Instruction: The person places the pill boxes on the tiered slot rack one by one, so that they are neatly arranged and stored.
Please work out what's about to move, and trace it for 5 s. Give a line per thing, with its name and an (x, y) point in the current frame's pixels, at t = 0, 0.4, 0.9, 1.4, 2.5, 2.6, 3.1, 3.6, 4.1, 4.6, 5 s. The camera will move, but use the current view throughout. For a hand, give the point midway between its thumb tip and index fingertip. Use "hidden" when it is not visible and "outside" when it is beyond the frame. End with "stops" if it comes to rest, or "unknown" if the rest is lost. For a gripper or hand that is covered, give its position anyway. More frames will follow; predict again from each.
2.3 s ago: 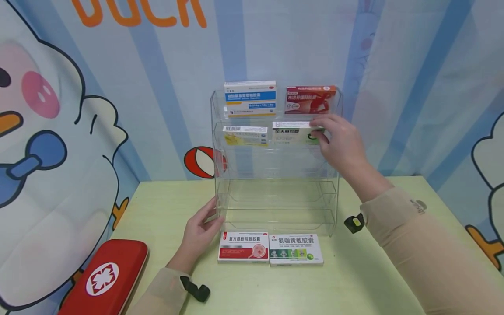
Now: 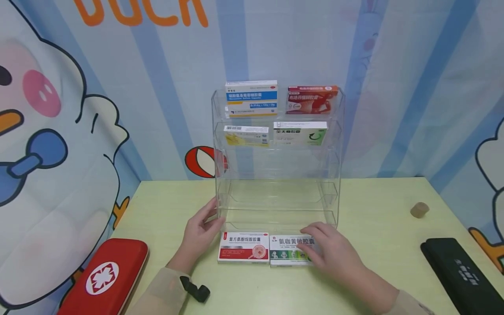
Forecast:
white medicine box with green picture strip: (295, 250) (296, 250) (297, 257) (300, 258) (278, 195) (274, 186) (264, 159) (256, 160) (250, 163) stops
right hand: (296, 234) (299, 239) (303, 241) (305, 242) (294, 192) (291, 185) (280, 159) (268, 159) (262, 161) (261, 161) (261, 165)

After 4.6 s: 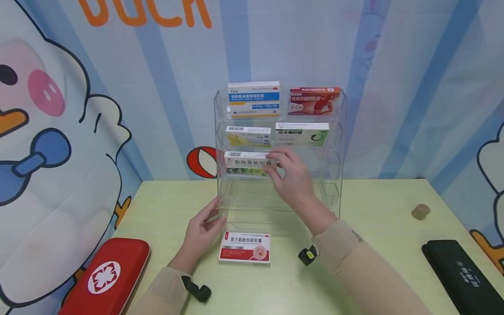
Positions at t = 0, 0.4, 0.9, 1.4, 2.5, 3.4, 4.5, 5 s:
white medicine box with red band: (245, 249) (245, 249) (245, 249) (245, 249) (244, 248) (243, 251) (245, 251) (254, 236)
right hand: (263, 162) (263, 166) (259, 181) (255, 200) (256, 232) (256, 241) (257, 240) (267, 228)

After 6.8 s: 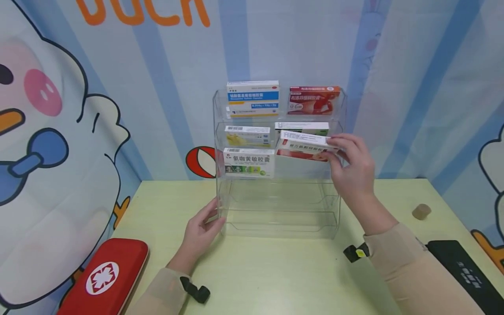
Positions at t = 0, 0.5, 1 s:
white medicine box with red band: (304, 146) (311, 145) (307, 156)

